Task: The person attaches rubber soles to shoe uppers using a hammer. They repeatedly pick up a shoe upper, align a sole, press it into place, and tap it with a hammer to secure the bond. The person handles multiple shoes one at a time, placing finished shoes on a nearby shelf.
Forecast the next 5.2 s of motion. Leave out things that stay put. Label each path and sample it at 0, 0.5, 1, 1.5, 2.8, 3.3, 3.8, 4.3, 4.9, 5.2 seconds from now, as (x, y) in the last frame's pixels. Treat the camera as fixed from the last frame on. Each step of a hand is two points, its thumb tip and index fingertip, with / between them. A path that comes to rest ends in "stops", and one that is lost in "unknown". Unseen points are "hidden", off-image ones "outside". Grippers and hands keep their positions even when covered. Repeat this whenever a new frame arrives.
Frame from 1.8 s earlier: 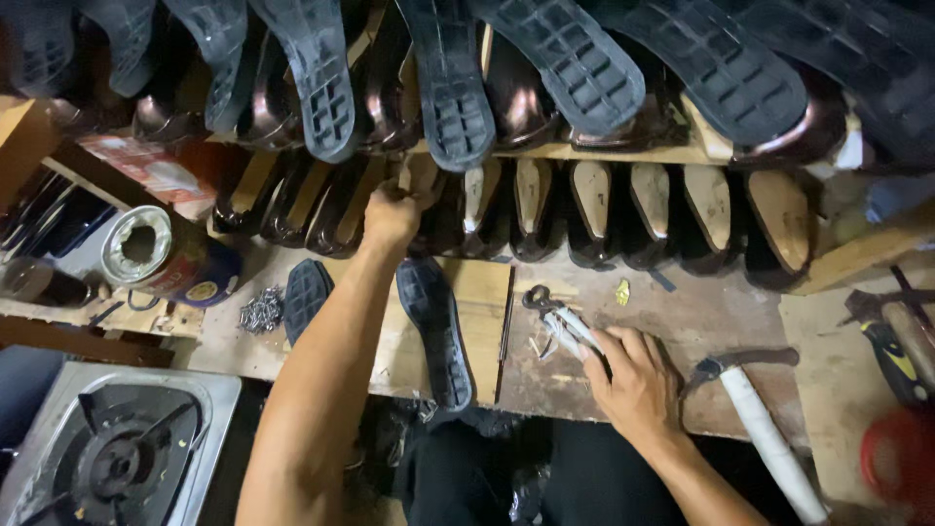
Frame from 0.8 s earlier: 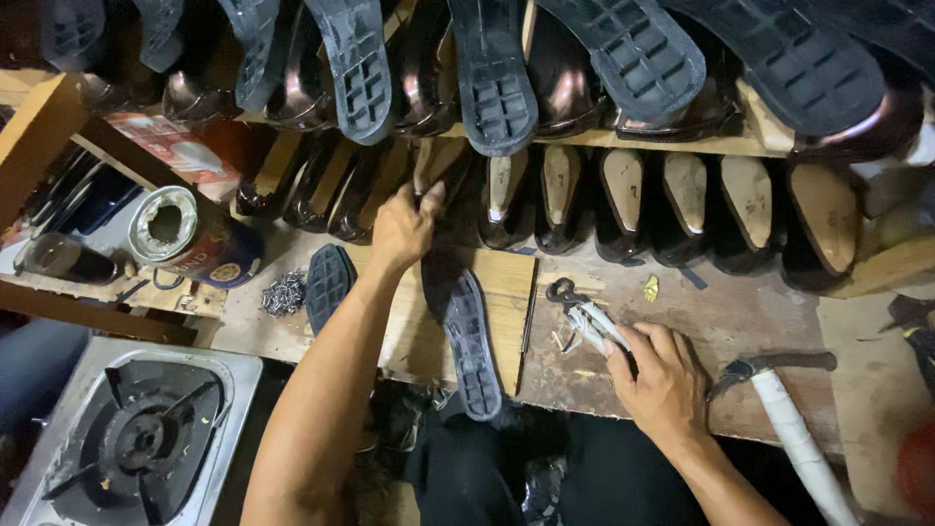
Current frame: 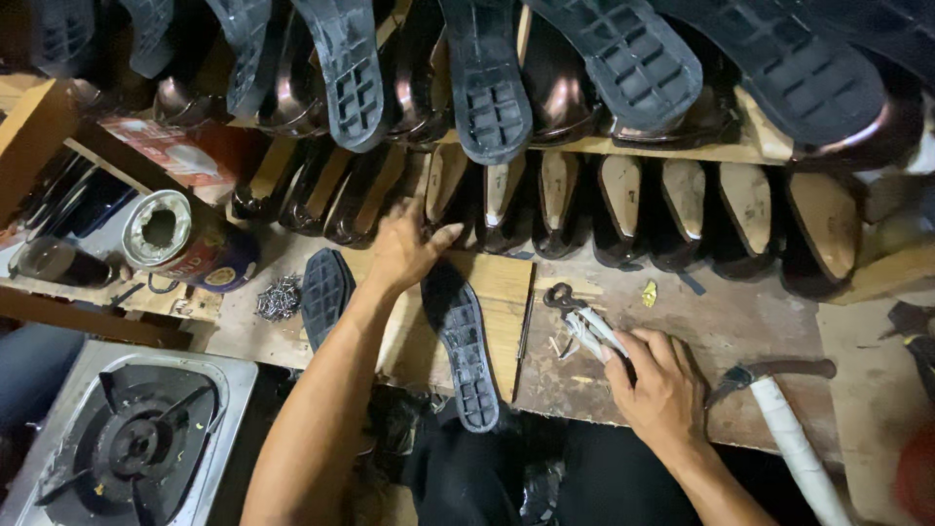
glossy brown shoe upper on a last: (365, 194) (367, 187) (349, 328) outside outside outside outside outside outside outside
left hand: (459, 218)/(423, 183) (376, 217)/(346, 144) (344, 414)/(320, 363) outside outside outside outside outside outside outside
right hand: (608, 356)/(619, 334) (604, 356)/(616, 335) (606, 371)/(616, 350) (604, 416)/(612, 393) outside/(678, 514) outside outside outside outside outside

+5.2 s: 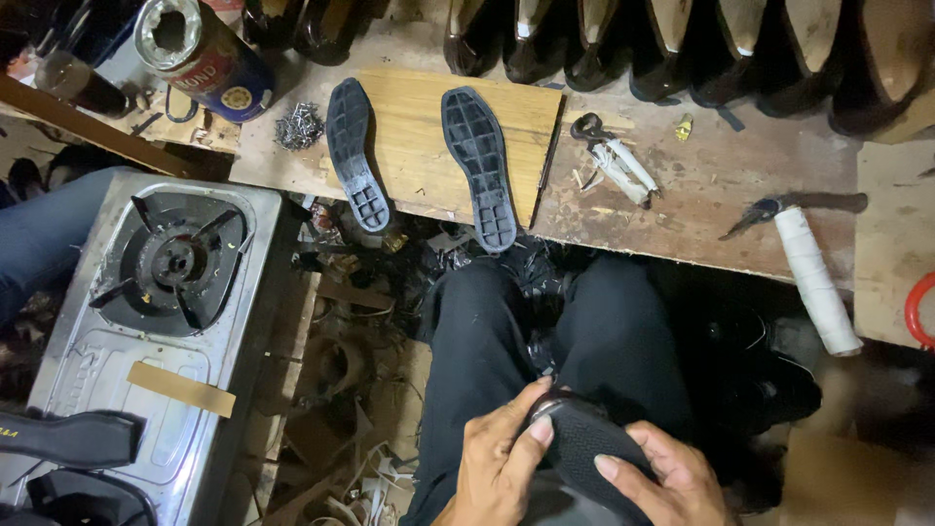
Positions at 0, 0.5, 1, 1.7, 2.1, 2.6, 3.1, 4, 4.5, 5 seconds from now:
glossy brown shoe upper on a last: (558, 405) (563, 428) (537, 440) (535, 434) (539, 437) (576, 343) (571, 315) (583, 333) (586, 384) (573, 407)
black rubber sole: (592, 456) (574, 480) (545, 483) (537, 470) (538, 472) (580, 395) (571, 398) (582, 407) (585, 462) (573, 493)
left hand: (540, 426)/(544, 380) (519, 447)/(523, 414) (513, 455)/(510, 443) (503, 447)/(511, 426) (518, 451)/(525, 427) (527, 423)/(518, 384) (548, 377)/(542, 325) (571, 359)/(548, 350) (577, 422)/(555, 368) (577, 442)/(566, 411)
right hand: (606, 468)/(604, 451) (583, 491)/(581, 466) (556, 491)/(559, 463) (569, 479)/(584, 470) (564, 471)/(573, 469) (626, 376)/(626, 346) (584, 362)/(591, 335) (586, 372)/(594, 355) (597, 428)/(607, 405) (584, 451)/(594, 426)

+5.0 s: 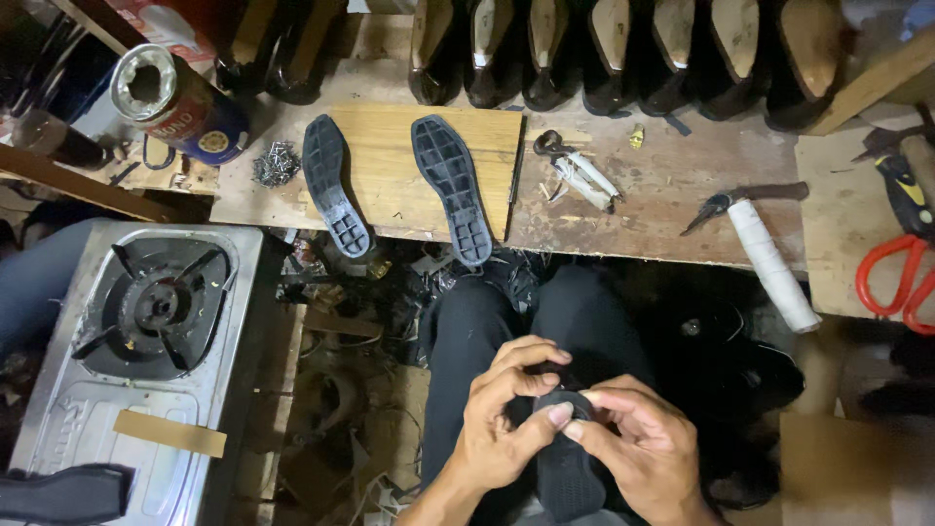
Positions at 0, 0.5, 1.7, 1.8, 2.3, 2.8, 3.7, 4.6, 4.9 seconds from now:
glossy brown shoe upper on a last: (560, 384) (549, 418) (521, 443) (521, 444) (499, 464) (503, 483) (533, 465) (540, 499) (545, 488)
black rubber sole: (567, 465) (556, 443) (519, 475) (505, 468) (495, 498) (516, 513) (555, 477) (552, 512) (563, 503)
left hand: (565, 412)/(552, 385) (552, 447)/(543, 405) (509, 476)/(507, 438) (501, 479)/(499, 443) (475, 496)/(457, 470) outside/(470, 492) (535, 504)/(534, 432) outside/(541, 459) outside/(542, 449)
right hand: (575, 428)/(582, 402) (565, 458)/(582, 435) (532, 481)/(549, 459) (532, 488)/(544, 464) (528, 496)/(541, 490) (554, 505)/(559, 472) (562, 485)/(556, 441) (577, 506)/(590, 478) (564, 513)/(561, 474)

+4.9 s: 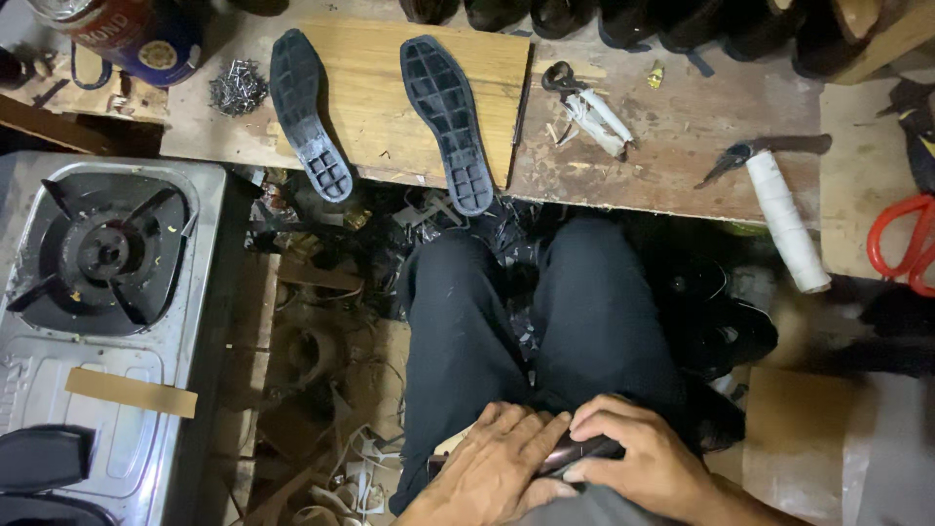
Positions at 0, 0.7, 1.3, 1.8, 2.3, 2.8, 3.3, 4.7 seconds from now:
glossy brown shoe upper on a last: (562, 451) (518, 380) (532, 337) (540, 339) (549, 340) (545, 345) (540, 333) (567, 422)
black rubber sole: (581, 466) (525, 349) (529, 369) (544, 366) (561, 365) (549, 373) (547, 364) (591, 407)
hammer with white wrapped handle: (777, 203) (777, 203) (777, 203) (777, 203) (777, 203) (777, 203) (777, 203) (689, 398)
left hand: (567, 494)/(561, 413) (474, 368)/(426, 294) (517, 389)/(506, 333) (531, 385)/(525, 344) (531, 379)/(522, 345) (501, 403)/(497, 342) (508, 373)/(487, 329) (538, 311)/(549, 305)
right hand: (580, 474)/(578, 437) (607, 390)/(604, 320) (557, 371)/(559, 351) (551, 376)/(570, 364) (585, 376)/(580, 336) (597, 370)/(595, 339) (595, 369)/(595, 331) (683, 357)/(668, 328)

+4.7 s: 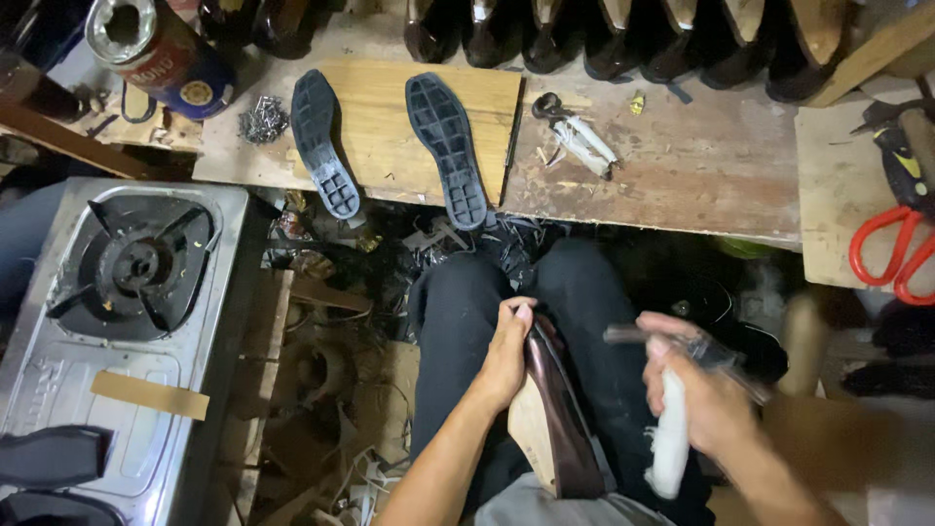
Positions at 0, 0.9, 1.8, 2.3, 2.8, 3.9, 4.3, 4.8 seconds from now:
glossy brown shoe upper on a last: (552, 416) (530, 344) (576, 413) (601, 486) (623, 465) (523, 372) (520, 361) (520, 356)
black rubber sole: (576, 402) (554, 331) (591, 406) (617, 484) hidden (557, 380) (553, 362) (553, 350)
hammer with white wrapped handle: (675, 397) (618, 319) (730, 454) (758, 480) (715, 445) (644, 468) (637, 453) (626, 401)
left hand: (524, 309)/(536, 305) (557, 285)/(530, 273) (590, 440)/(586, 376) (609, 475)/(625, 446) (638, 519)/(637, 376) (515, 377)/(547, 381) (507, 366)/(538, 377) (509, 362)/(546, 381)
right hand: (659, 348)/(646, 323) (570, 277)/(567, 282) (647, 449)/(637, 412) (680, 500)/(654, 460) (671, 472)/(649, 396) (589, 449)/(588, 422) (579, 436)/(581, 418) (581, 365)/(588, 389)

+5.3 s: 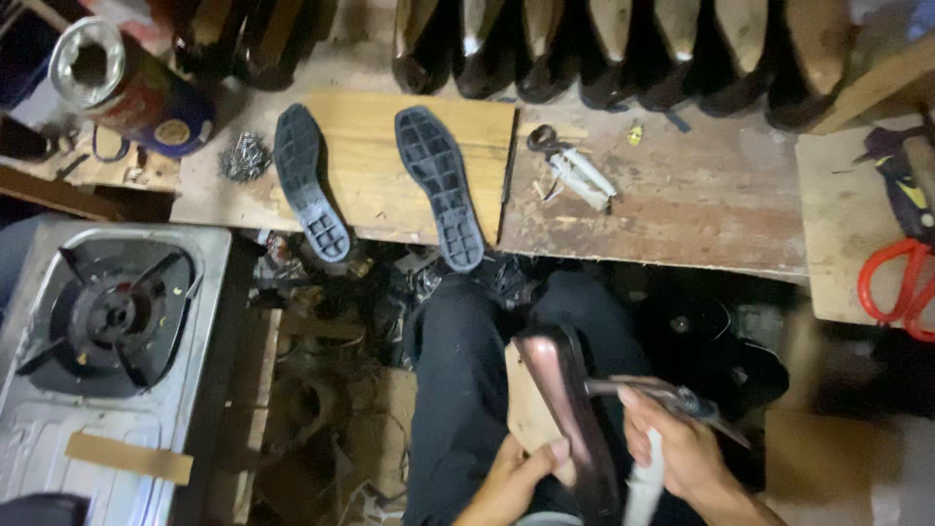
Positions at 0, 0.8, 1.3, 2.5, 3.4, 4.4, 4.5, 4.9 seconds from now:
glossy brown shoe upper on a last: (558, 416) (541, 398) (548, 397) (572, 500) (534, 399) (524, 393) (522, 394) (526, 402)
black rubber sole: (593, 413) (573, 389) (587, 405) (627, 498) (561, 400) (551, 383) (549, 380) (555, 400)
hammer with white wrapped handle: (653, 438) (646, 400) (681, 432) outside (665, 487) (614, 430) (614, 433) (679, 500)
left hand: (553, 443)/(548, 397) (550, 354)/(547, 335) (567, 410)/(560, 366) (520, 507)/(507, 462) (541, 441)/(538, 415) (535, 436)/(531, 408) (534, 434)/(531, 407) (536, 437)/(538, 418)
right hand: (631, 395)/(616, 391) (619, 355)/(619, 376) (656, 417)/(628, 398) outside/(612, 446) (617, 460)/(600, 444) (569, 402)/(566, 398) (567, 389)/(575, 418) (625, 471)/(611, 460)

